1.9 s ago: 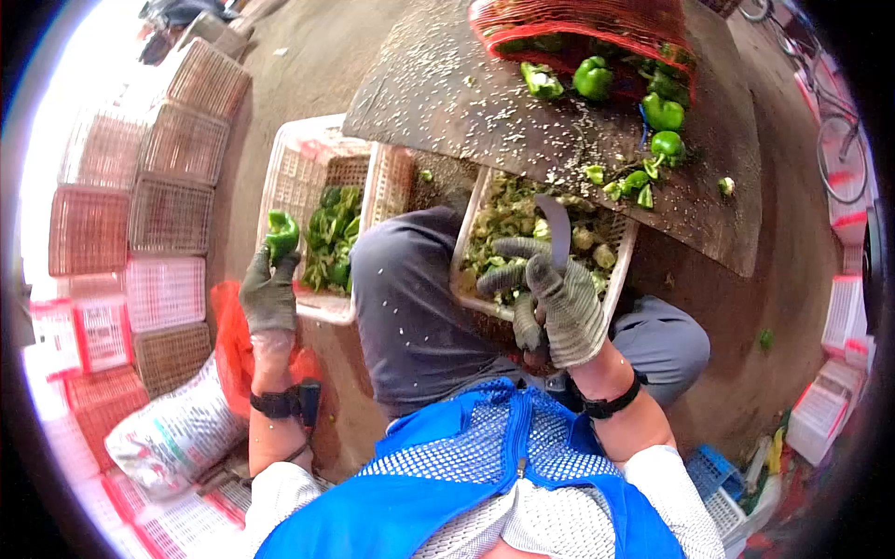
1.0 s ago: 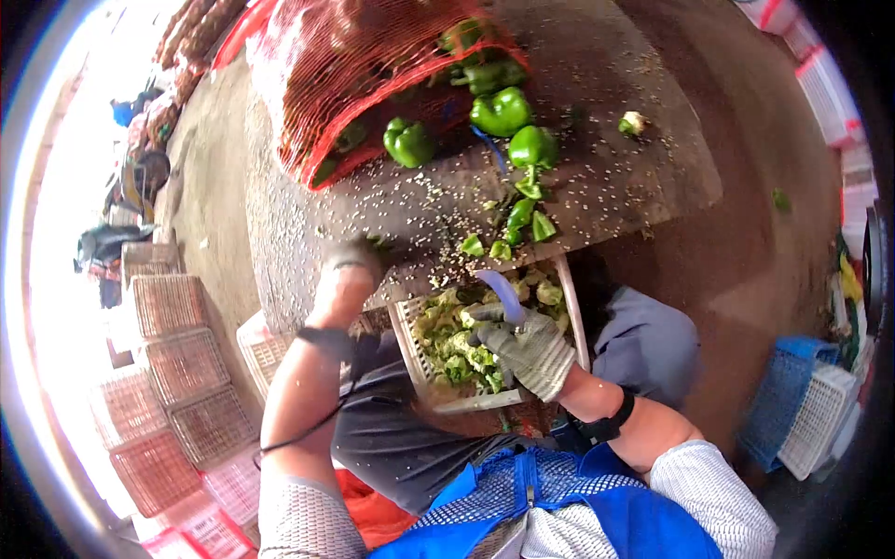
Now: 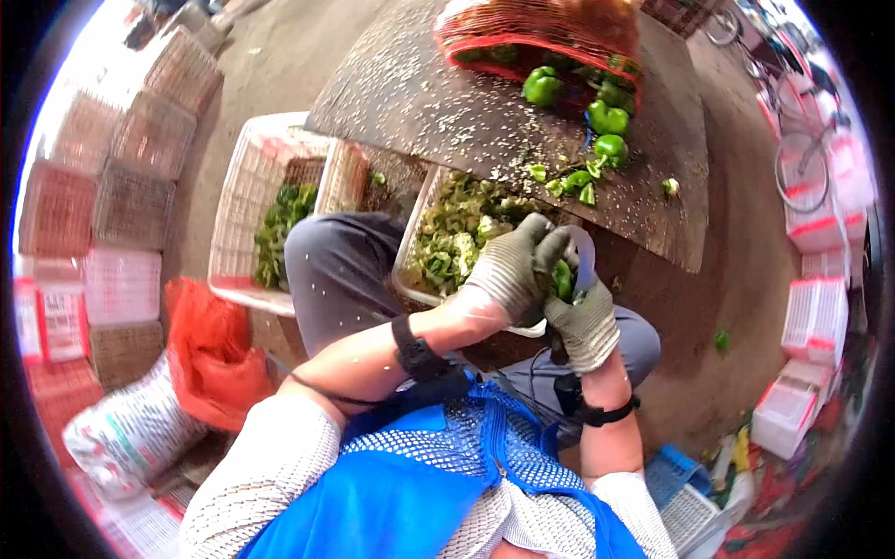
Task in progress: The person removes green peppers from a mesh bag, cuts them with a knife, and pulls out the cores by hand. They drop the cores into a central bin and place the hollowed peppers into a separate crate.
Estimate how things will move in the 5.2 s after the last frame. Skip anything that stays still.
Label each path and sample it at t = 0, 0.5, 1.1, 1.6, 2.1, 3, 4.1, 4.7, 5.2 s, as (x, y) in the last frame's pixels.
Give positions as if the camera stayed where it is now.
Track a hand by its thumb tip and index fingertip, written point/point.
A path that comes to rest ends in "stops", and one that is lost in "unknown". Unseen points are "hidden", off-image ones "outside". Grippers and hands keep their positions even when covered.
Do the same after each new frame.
curved knife: (583, 260) (584, 241) (488, 201) (630, 169) (631, 175) (512, 214) (554, 240) (586, 184) (587, 189)
cut green pepper with white core: (562, 277) (525, 270) (238, 223) hidden hidden hidden hidden hidden hidden
green bell pepper: (543, 87) (543, 87) (543, 87) (543, 87) (559, 93) (493, 215) (507, 255) (525, 191) (533, 214)
left hand: (562, 241)/(556, 243) (515, 317)/(523, 245) (249, 248)/(224, 211) (575, 251)/(582, 240) (569, 113)/(574, 73) (526, 241)/(511, 146) (520, 203)/(528, 237) (475, 136)/(517, 152) (357, 129)/(412, 144)
right hand: (540, 296)/(560, 243) (537, 259)/(544, 239) (433, 232)/(435, 216) (584, 168)/(579, 162) (611, 170)/(598, 178) (487, 239)/(503, 209) (487, 282)/(538, 208) (506, 220)/(557, 162) (530, 218)/(525, 201)

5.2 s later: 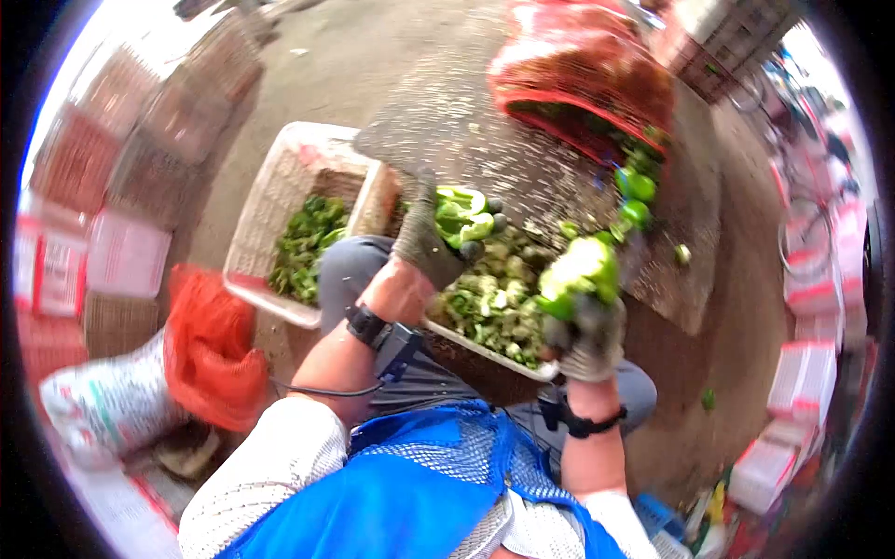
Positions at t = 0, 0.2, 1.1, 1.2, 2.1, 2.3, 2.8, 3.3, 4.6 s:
curved knife: (629, 266) (617, 270) (561, 291) (573, 298) (590, 326) (581, 308) (551, 297) (583, 306) (447, 220)
green bell pepper: (578, 277) (554, 276) (559, 298) (589, 309) (565, 337) (551, 310) (510, 276) (553, 302) (452, 255)
left hand: (431, 170)/(479, 195) (259, 173)/(301, 183) (517, 367)/(536, 320) (523, 381)/(549, 329) (519, 407)/(572, 361) (505, 339)/(543, 333) (527, 334)/(515, 308) (519, 316)/(521, 309) (257, 205)/(236, 196)
right hand: (583, 285)/(574, 266) (575, 298)/(554, 276) (498, 323)/(542, 262) (511, 338)/(551, 271) (525, 375)/(542, 316) (522, 355)/(529, 323) (496, 335)/(519, 284) (534, 332)/(540, 313) (429, 248)/(423, 222)

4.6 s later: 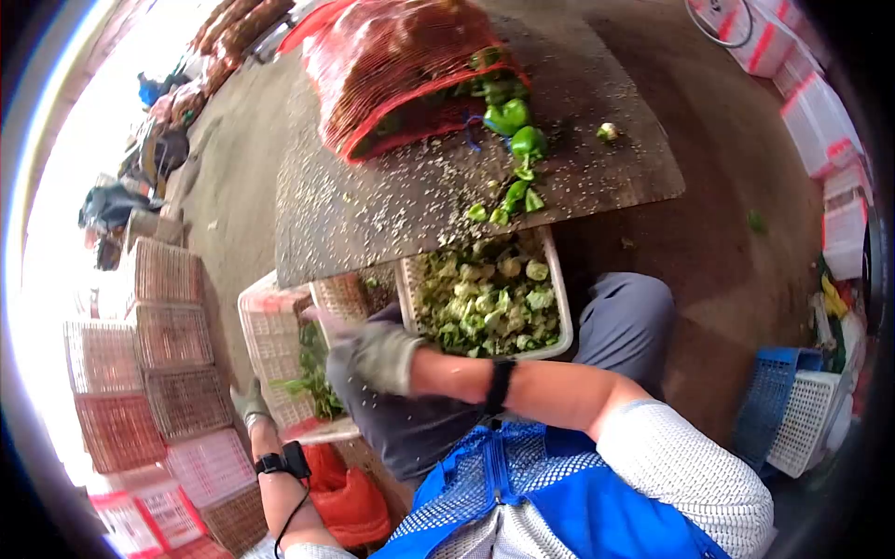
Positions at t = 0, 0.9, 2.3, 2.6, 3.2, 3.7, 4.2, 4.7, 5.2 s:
curved knife: (330, 326) (575, 184) (455, 320) (479, 323) (390, 339) (437, 317) (416, 344) (441, 313) (458, 306)
green bell pepper: (527, 143) (503, 151) (432, 335) (459, 341) (391, 357) (427, 353) (407, 384) (442, 342) (450, 342)
left hand: (255, 378)/(239, 382) (522, 159)/(511, 151) (392, 309)/(430, 312) (455, 333)/(462, 324) (374, 344)/(396, 322) (241, 378)/(250, 367) (394, 412)/(398, 384) (443, 348)/(452, 342) (460, 373)/(462, 351)
right hand: (330, 359)/(317, 340) (554, 206)/(543, 198) (441, 369)/(431, 301) (449, 381)/(449, 301) (381, 378)/(376, 332) (419, 367)/(412, 331) (393, 408)/(392, 333) (429, 354)/(420, 294) (438, 359)/(442, 315)

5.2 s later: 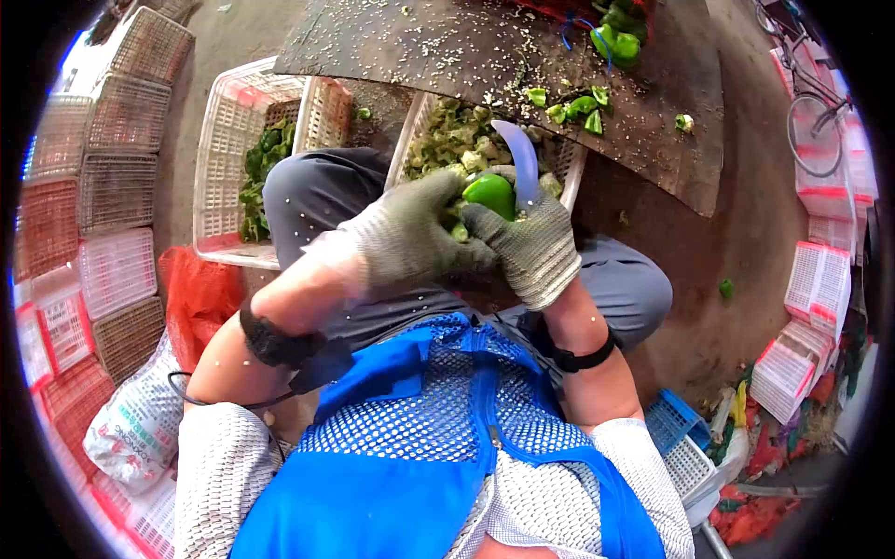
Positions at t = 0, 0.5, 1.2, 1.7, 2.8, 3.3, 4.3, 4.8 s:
curved knife: (523, 164) (555, 142) (343, 125) (559, 141) (617, 161) (534, 181) (548, 191) (542, 249)
green bell pepper: (488, 198) (506, 179) (307, 169) hidden hidden hidden hidden hidden
large green bell pepper: (615, 45) (615, 45) (615, 45) (615, 45) (535, 93) (485, 144) (433, 114) (488, 260)
left hand: (492, 241)/(498, 216) (453, 169)/(482, 212) (326, 223)/(328, 199) (352, 108)/(337, 56) (536, 49)/(555, 70) (533, 219)/(478, 102) (377, 55)/(449, 60) (511, 329)/(497, 217)
right hand: (467, 211)/(491, 164) (474, 191)/(495, 166) (314, 173)/(333, 121) (525, 158)/(509, 154) (583, 176)/(599, 148) (493, 203)/(511, 153) (488, 221)/(529, 158) (464, 314)/(511, 214)

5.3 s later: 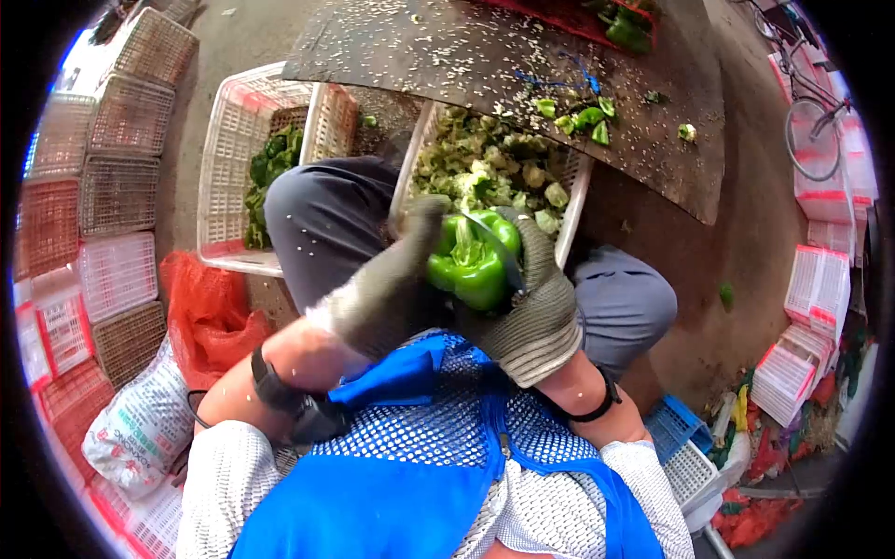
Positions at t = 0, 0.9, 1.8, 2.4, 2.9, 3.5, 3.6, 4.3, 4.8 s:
curved knife: (503, 253) (511, 199) (292, 152) (207, 145) (312, 135) (473, 145) (476, 143) (537, 203) (606, 195)
large green bell pepper: (474, 259) (452, 222) (313, 274) (150, 229) (256, 206) (466, 203) (472, 185) (545, 253) (560, 242)
left hand: (448, 202)/(508, 225) (453, 181)/(492, 184) (284, 232)/(374, 244) (144, 243)/(167, 201) (268, 225)/(280, 176) (453, 232)/(462, 184) (449, 211)/(455, 182) (523, 296)/(535, 243) (514, 273)/(519, 230)
right hand: (454, 299)/(506, 211) (442, 268)/(490, 179) (489, 211)/(494, 180) (183, 182)/(204, 148) (287, 159)/(303, 125) (421, 206)/(446, 115) (428, 223)/(452, 116) (498, 290)/(514, 178) (551, 246)/(550, 210)

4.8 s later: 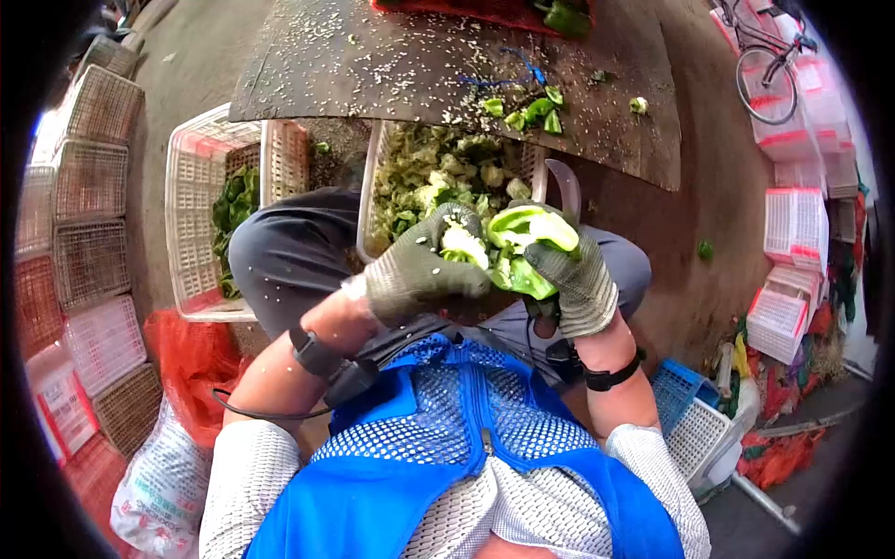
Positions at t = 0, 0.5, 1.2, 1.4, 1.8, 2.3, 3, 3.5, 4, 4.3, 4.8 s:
curved knife: (566, 191) (517, 164) (525, 184) (343, 209) (395, 177) (589, 137) (584, 101) (568, 104) (551, 108) (535, 117) (526, 118)
large green bell pepper: (527, 249) (472, 206) (479, 224) (341, 251) hidden hidden hidden hidden hidden hidden hidden
red mesh bag of peppers: (482, 11) (482, 11) (482, 11) (482, 11) (482, 11) (482, 11) (482, 11) outside outside stops
round green bell pepper: hidden hidden hidden hidden hidden hidden hidden outside (517, 14) (500, 75) (531, 96)
blocky green bell pepper with stem: hidden hidden hidden hidden hidden hidden hidden hidden hidden (474, 19) (451, 112)
left hand: (488, 286)/(485, 242) (468, 195)/(431, 184) (441, 212)/(432, 163) (338, 237)/(341, 212) (190, 233)/(171, 225) (560, 19)/outside (477, 30)/(476, 22) outside (484, 3)/outside (483, 22)/(474, 0) (444, 92)/(441, 81)
right hand: (520, 252)/(513, 216) (462, 224)/(463, 181) (471, 225)/(466, 193) (307, 296)/(309, 227) (364, 240)/(371, 157) (555, 143)/(565, 117) (567, 105)/(555, 100) (545, 111)/(535, 109) (525, 117)/(518, 112) (512, 131)/(508, 127) (499, 136)/(496, 119)

